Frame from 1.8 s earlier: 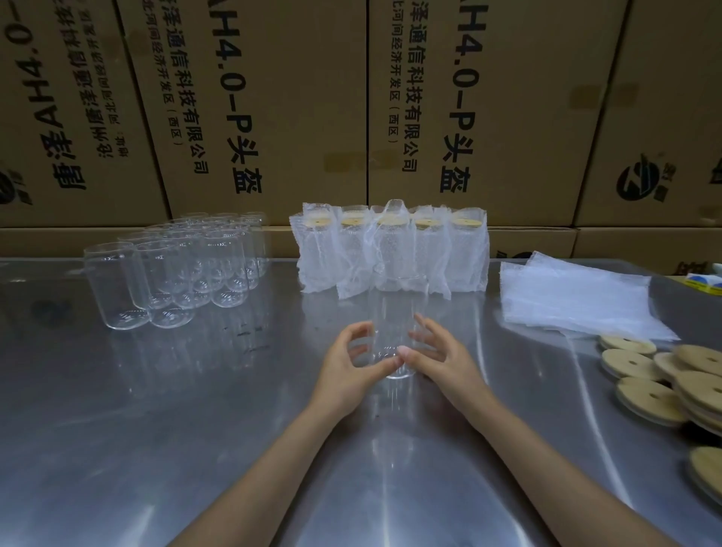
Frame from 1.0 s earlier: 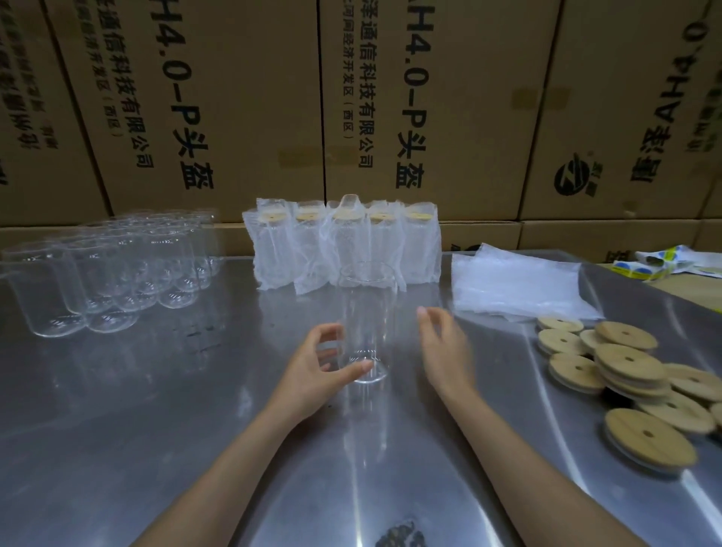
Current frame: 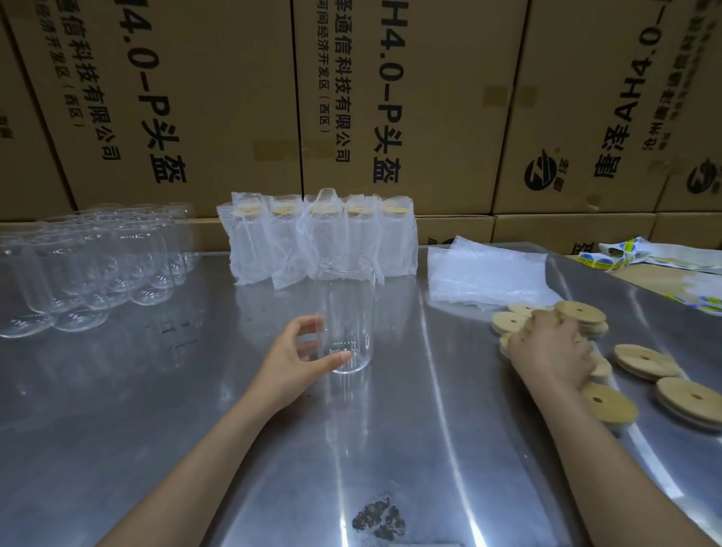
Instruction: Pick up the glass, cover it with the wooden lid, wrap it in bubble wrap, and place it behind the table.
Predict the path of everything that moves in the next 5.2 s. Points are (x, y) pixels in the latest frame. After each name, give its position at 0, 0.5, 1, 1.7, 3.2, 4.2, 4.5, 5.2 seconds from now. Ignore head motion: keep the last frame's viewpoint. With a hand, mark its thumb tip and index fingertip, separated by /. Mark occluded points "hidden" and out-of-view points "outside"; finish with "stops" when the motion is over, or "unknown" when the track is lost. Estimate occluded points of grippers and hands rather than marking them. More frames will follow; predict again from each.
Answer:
round wooden lid: (531, 329) (481, 317) (398, 260) (337, 261) (348, 261) stops
bubble wrap bag: (487, 275) (487, 275) (487, 275) (487, 275) (487, 275) (471, 273) (468, 274) (404, 245)
right hand: (522, 337)/(539, 324) (470, 319)/(476, 304) (382, 259)/(383, 244) (323, 275)/(328, 252) (415, 299)/(423, 292) (434, 282)/(451, 304) (463, 296)/(460, 290) (450, 210)/(442, 208)

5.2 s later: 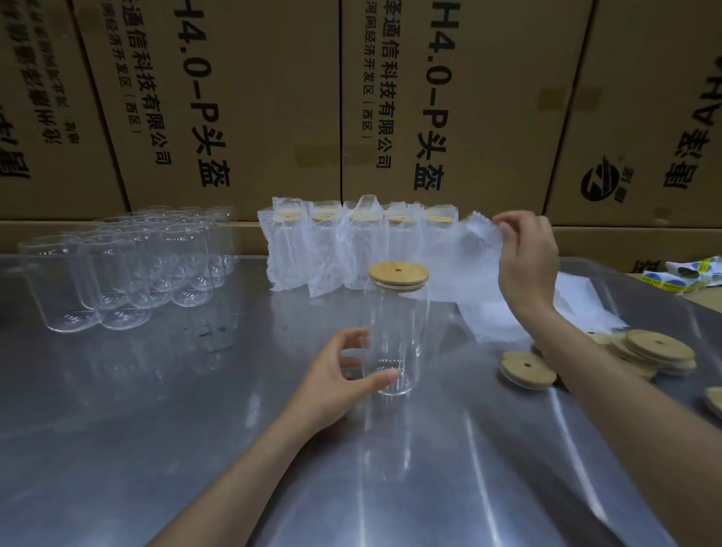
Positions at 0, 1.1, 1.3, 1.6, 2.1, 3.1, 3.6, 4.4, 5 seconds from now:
clear drinking glass: (396, 336) (393, 338) (403, 338) (428, 323) (397, 332) (388, 339) (367, 344) (381, 340) (405, 336)
round wooden lid: (398, 274) (395, 275) (410, 276) (478, 282) (461, 305) (452, 321) (432, 327) (442, 330) (466, 324)
bubble wrap bag: (457, 259) (293, 308) (315, 329) (314, 338) (325, 344) (325, 353) (310, 345) (305, 342) (351, 357)
left hand: (397, 372)/(373, 330) (306, 340)/(293, 311) (344, 346)/(316, 339) (323, 326)/(323, 374) (332, 358)/(326, 352) (316, 329)/(320, 348) (296, 300)/(297, 319) (357, 317)/(350, 331) (298, 300)/(269, 281)
right hand: (509, 222)/(498, 219) (374, 322)/(396, 270) (383, 322)/(418, 269) (435, 291)/(483, 274) (433, 304)/(427, 297) (417, 318)/(421, 311) (385, 336)/(411, 316) (399, 329)/(431, 316) (425, 312)/(444, 322)

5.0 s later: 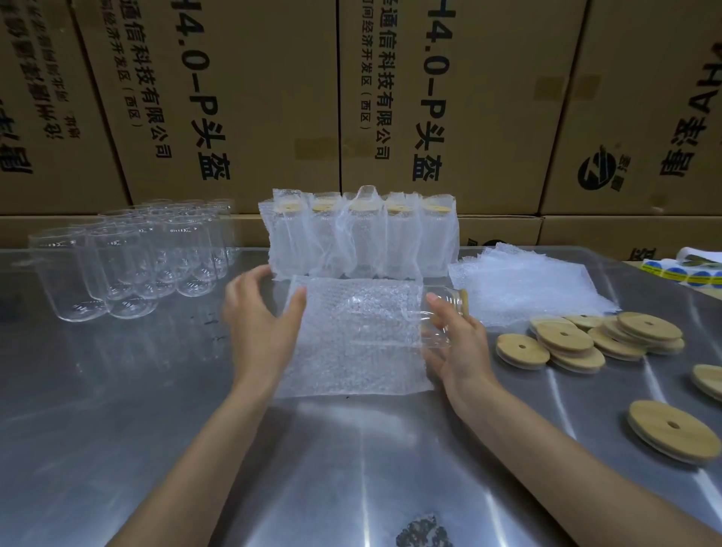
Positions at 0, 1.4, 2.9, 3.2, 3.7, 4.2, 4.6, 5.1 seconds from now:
clear drinking glass: (404, 319) (342, 275) (386, 333) (384, 344) (373, 353) (407, 336) (403, 336) (305, 292)
round wooden lid: (463, 307) (369, 218) (384, 275) (382, 284) (363, 291) (417, 275) (415, 274) (298, 245)
bubble wrap bag: (352, 336) (340, 286) (386, 337) (387, 344) (373, 358) (396, 342) (396, 343) (303, 290)
left hand: (301, 286)/(272, 268) (306, 276)/(334, 268) (399, 340)/(402, 288) (409, 324)/(402, 275) (381, 284)/(383, 272) (392, 323)/(361, 257) (408, 375)/(400, 324) (333, 307)/(297, 289)
right hand: (423, 296)/(441, 306) (444, 284)/(430, 290) (377, 323)/(379, 278) (379, 315)/(378, 276) unknown

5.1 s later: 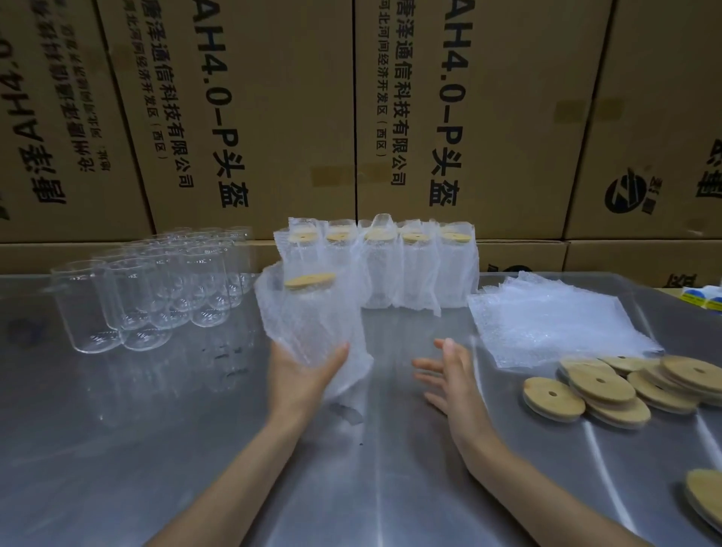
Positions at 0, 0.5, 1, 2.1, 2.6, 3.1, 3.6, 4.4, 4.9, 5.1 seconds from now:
clear drinking glass: (317, 329) (288, 296) (297, 278) (301, 285) stops
round wooden lid: (310, 281) (278, 259) (292, 248) stops
bubble wrap bag: (315, 327) (287, 293) (298, 272) (301, 282) stops
clear drinking glass: (139, 305) (139, 305) (139, 305) (139, 305) (139, 305) (139, 305) (143, 300) (241, 325) (384, 352) (389, 357)
left hand: (345, 346)/(308, 326) (314, 299)/(270, 305) (318, 286)/(279, 286) (316, 299)/(258, 293) (200, 316)/(151, 325) (170, 309)/(111, 319) (170, 311)/(114, 319) (265, 345)/(224, 331) (401, 386)/(363, 347) (403, 390)/(367, 352)
right hand: (444, 340)/(427, 340) (389, 334)/(382, 352) (376, 347)/(376, 362) (386, 338)/(382, 357) (396, 352)/(386, 365) (397, 350)/(390, 363) (398, 353)/(389, 364) (384, 370)/(377, 379) (412, 378)/(408, 354) (408, 380)/(408, 360)

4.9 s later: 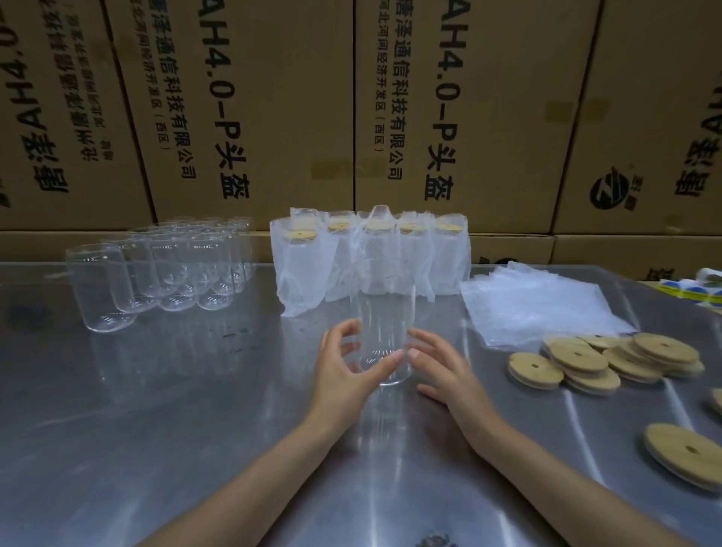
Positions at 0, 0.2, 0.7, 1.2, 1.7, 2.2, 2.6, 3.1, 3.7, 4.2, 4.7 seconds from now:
clear drinking glass: (384, 325) (388, 330) (388, 334) (387, 333) (389, 335) (395, 335) (396, 338) (393, 336) (397, 337) (396, 338) (395, 343)
round wooden lid: (535, 369) (535, 369) (535, 369) (465, 367) (464, 330) (399, 271) (395, 280) (392, 279) (399, 278) stops
bubble wrap bag: (539, 307) (539, 307) (539, 307) (539, 307) (539, 307) (539, 307) (539, 307) (539, 307) (516, 310) (449, 262) (331, 288)
left hand: (399, 355)/(364, 322) (400, 360)/(367, 326) (403, 372)/(363, 325) (395, 370)/(354, 327) (397, 371)/(361, 322) (403, 372)/(362, 320) (403, 372)/(362, 320) (402, 371)/(366, 322) (402, 372)/(373, 330) (406, 367)/(368, 318) (364, 311)/(309, 274)
right hand: (409, 348)/(406, 327) (406, 350)/(405, 334) (434, 339)/(451, 325) (433, 365)/(460, 338) (437, 327)/(444, 314) (377, 269)/(378, 258) (372, 306)/(382, 271) (380, 294)/(379, 264) (480, 346)/(487, 334) (484, 278)/(486, 281) (407, 294)/(406, 292)

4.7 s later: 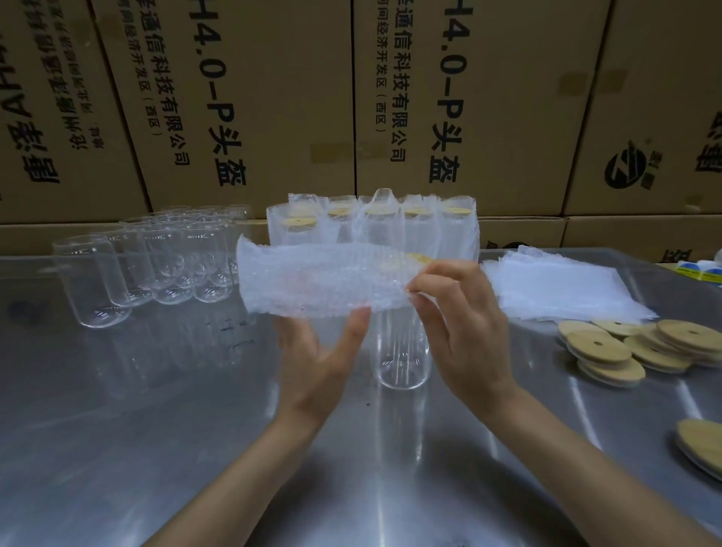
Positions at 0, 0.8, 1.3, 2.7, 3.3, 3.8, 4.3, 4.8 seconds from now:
clear drinking glass: (403, 338) (407, 332) (431, 320) (384, 341) (385, 328) (388, 333) (379, 337) (380, 315)
round wooden lid: (406, 264) (412, 269) (484, 290) (435, 335) (444, 340) (447, 340) (437, 338) (430, 292)
bubble wrap bag: (333, 277) (238, 286) (228, 366) (311, 345) (369, 332) (381, 333) (379, 336) (369, 330)
left hand: (368, 304)/(307, 264) (315, 315)/(341, 274) (328, 363)/(316, 340) (391, 321)/(393, 284) (332, 304)/(340, 314) (352, 320)/(343, 298) (353, 334)/(347, 306) (347, 319)/(359, 311)
right hand: (416, 283)/(414, 281) (384, 318)/(429, 266) (439, 290)/(490, 287) (400, 312)/(400, 320) (417, 310)/(404, 311) (419, 313)/(406, 306) (414, 312)/(406, 309) (455, 278)/(429, 286)

